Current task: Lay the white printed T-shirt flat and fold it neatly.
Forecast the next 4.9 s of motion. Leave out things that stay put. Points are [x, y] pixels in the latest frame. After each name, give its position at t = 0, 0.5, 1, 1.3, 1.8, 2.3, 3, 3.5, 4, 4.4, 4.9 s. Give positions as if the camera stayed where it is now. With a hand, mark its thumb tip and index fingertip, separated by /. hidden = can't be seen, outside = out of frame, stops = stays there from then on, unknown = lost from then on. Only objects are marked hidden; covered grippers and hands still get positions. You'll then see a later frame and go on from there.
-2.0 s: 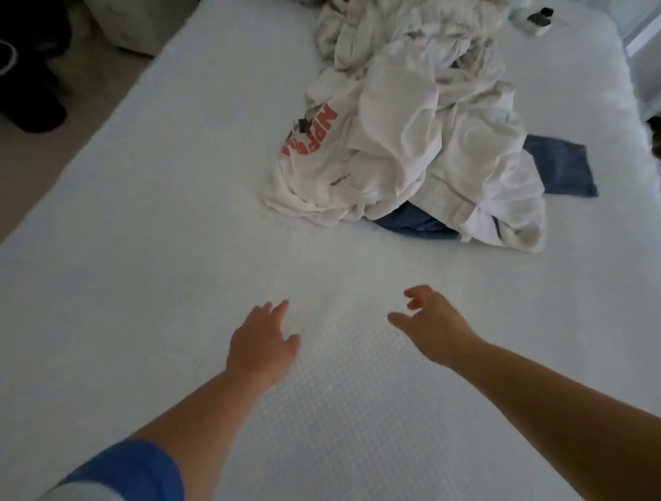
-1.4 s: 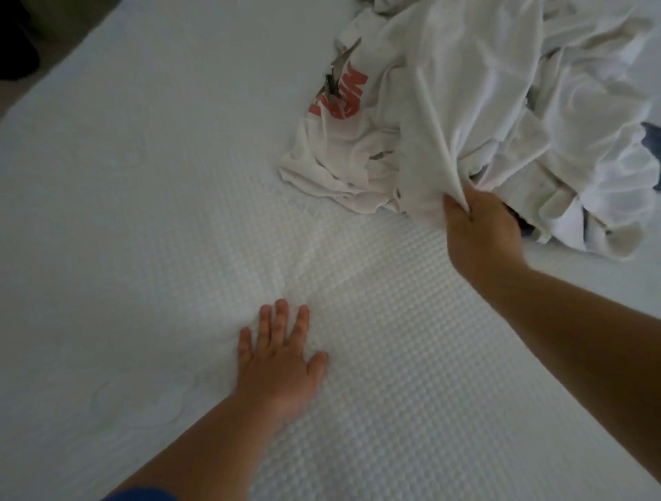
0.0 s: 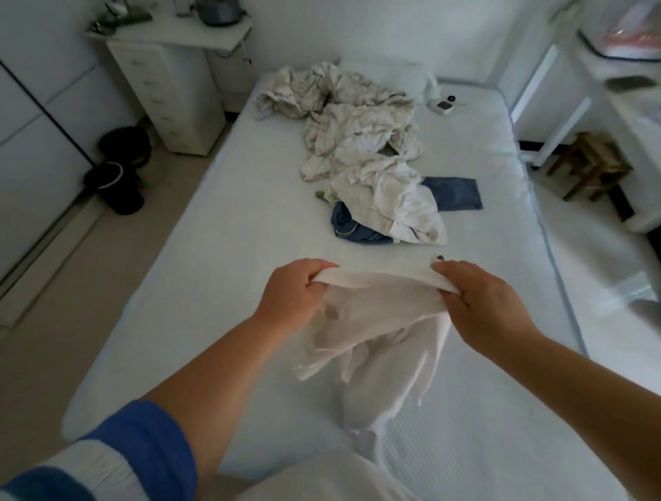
white printed T-shirt: [377, 341] [370, 340] [392, 323] [396, 308] [363, 330] [350, 352] [355, 341] [356, 357] [459, 391] outside [423, 355]
left hand: [321, 276]/[339, 268] [309, 202]/[321, 203] [259, 209]/[281, 207] [299, 174]/[297, 193] [236, 227]/[243, 234] [266, 263]/[254, 253] [242, 198]/[238, 190] [246, 177]/[262, 178] [398, 272]/[384, 280] [617, 283]/[588, 300] [294, 316]/[296, 329]
right hand: [442, 283]/[424, 260] [476, 309]/[474, 309] [450, 287]/[456, 217] [465, 257]/[440, 230] [465, 236]/[465, 236] [464, 253]/[476, 213] [555, 201]/[549, 185] [552, 243]/[541, 245] outside outside [437, 202]/[428, 204]

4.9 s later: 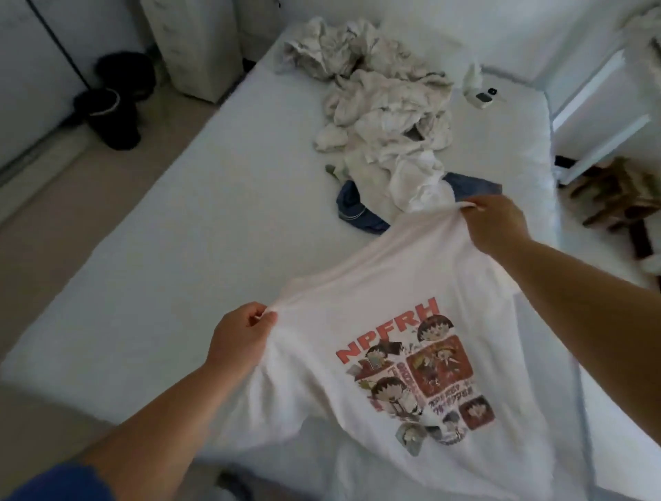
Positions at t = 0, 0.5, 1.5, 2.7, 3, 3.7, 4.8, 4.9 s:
white printed T-shirt: [418, 382] [276, 353] [249, 315] [254, 339] [251, 343] [272, 339] [287, 339] [283, 337]
left hand: [275, 308]/[274, 324] [150, 315]/[149, 325] [143, 346]/[142, 354] [113, 398]/[114, 408] [110, 420]/[105, 424] [267, 405]/[267, 395] [345, 280]/[352, 267] [337, 274]/[340, 268]
right hand: [476, 204]/[463, 203] [263, 225]/[267, 225] [196, 312]/[205, 290] [177, 411]/[175, 417] [177, 445]/[174, 452] [349, 453]/[363, 453] [423, 341]/[439, 345] [424, 337]/[430, 339]

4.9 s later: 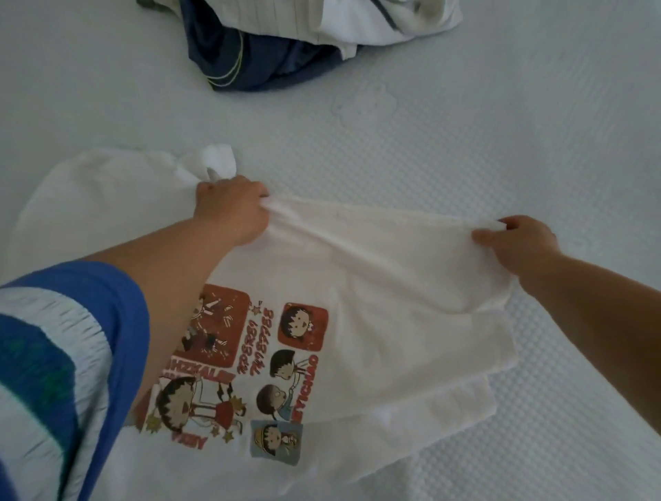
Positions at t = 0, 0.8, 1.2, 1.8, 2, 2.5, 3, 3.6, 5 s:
white printed T-shirt: [232, 362] [244, 314] [232, 319] [244, 331] [242, 328] [244, 347] [250, 351] [239, 354] [248, 390]
left hand: [261, 203]/[265, 186] [237, 167]/[216, 136] [341, 322]/[341, 295] [415, 298]/[409, 297] [394, 284]/[393, 283] [417, 338]/[396, 303] outside/[333, 451] [224, 492]/[216, 460] outside
right hand: [471, 230]/[481, 224] [441, 142]/[468, 126] [484, 320]/[482, 302] [441, 263]/[444, 283] [418, 325]/[425, 278] [508, 406]/[523, 438] outside [503, 496]/[494, 489] outside

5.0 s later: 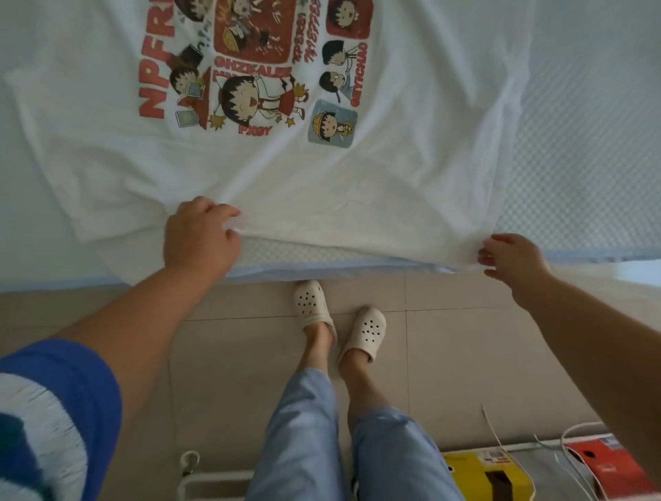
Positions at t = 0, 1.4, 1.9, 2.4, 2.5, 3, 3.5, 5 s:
white printed T-shirt: [284, 64] [291, 52] [310, 41] [308, 40] [306, 41] [306, 39] [296, 52] [307, 84]
left hand: [230, 229]/[233, 208] [341, 131]/[341, 101] [382, 111]/[371, 67] [377, 111]/[369, 70] [378, 100]/[371, 70] [404, 105]/[396, 58] [420, 137]/[437, 89] [310, 2]/outside
right hand: [480, 242]/[478, 240] [528, 136]/[523, 152] [502, 98]/[518, 100] [514, 107]/[513, 85] [500, 98]/[510, 80] [517, 83]/[496, 117] [507, 197]/[489, 181] [438, 16]/outside

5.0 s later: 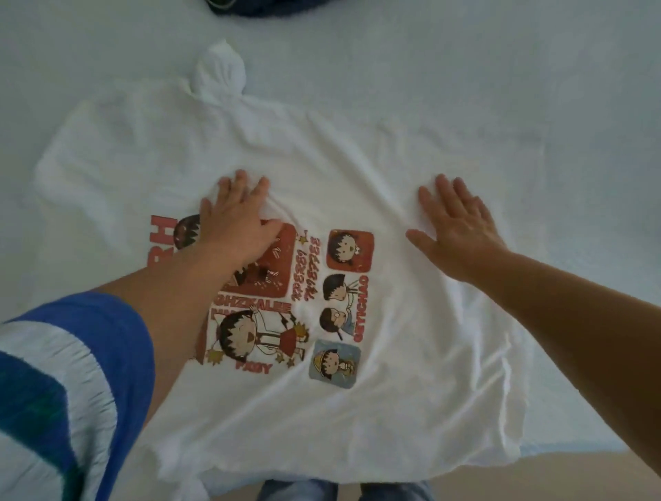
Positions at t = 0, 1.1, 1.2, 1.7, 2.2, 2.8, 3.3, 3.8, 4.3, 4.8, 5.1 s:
white printed T-shirt: [281, 300] [259, 290] [252, 286] [234, 271] [165, 254] [179, 255] [197, 253] [227, 240] [227, 234] [225, 228] [236, 234]
left hand: [279, 215]/[262, 170] [108, 164]/[89, 138] [78, 165]/[43, 137] [45, 152]/[52, 161] outside outside [46, 108]/[36, 85] [112, 34]/[104, 43] [107, 22]/[104, 18] [108, 10]/[103, 30] [89, 36]/[83, 53]
right hand: [407, 228]/[423, 183] [199, 83]/[218, 74] [207, 54]/[206, 27] [109, 71]/[118, 62] [84, 50]/[73, 51] [124, 54]/[115, 26] [154, 47]/[167, 0] [197, 44]/[195, 31] [196, 52]/[203, 56] [204, 33]/[214, 41] [209, 26]/[228, 32]

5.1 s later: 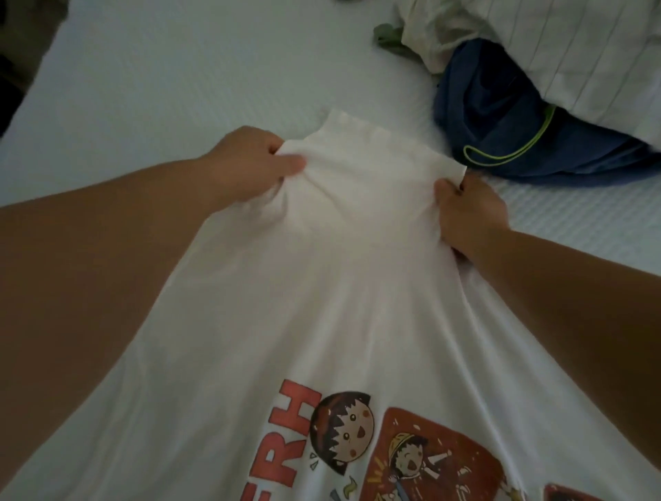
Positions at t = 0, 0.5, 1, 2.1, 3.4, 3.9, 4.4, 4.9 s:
white printed T-shirt: [434, 475] outside outside outside outside outside outside outside
left hand: [309, 161]/[291, 175] [274, 198]/[256, 198] [230, 237]/[220, 211] outside outside outside outside outside
right hand: [444, 174]/[448, 177] [431, 210]/[446, 212] [421, 277]/[437, 236] [62, 312]/[56, 281] outside outside outside outside

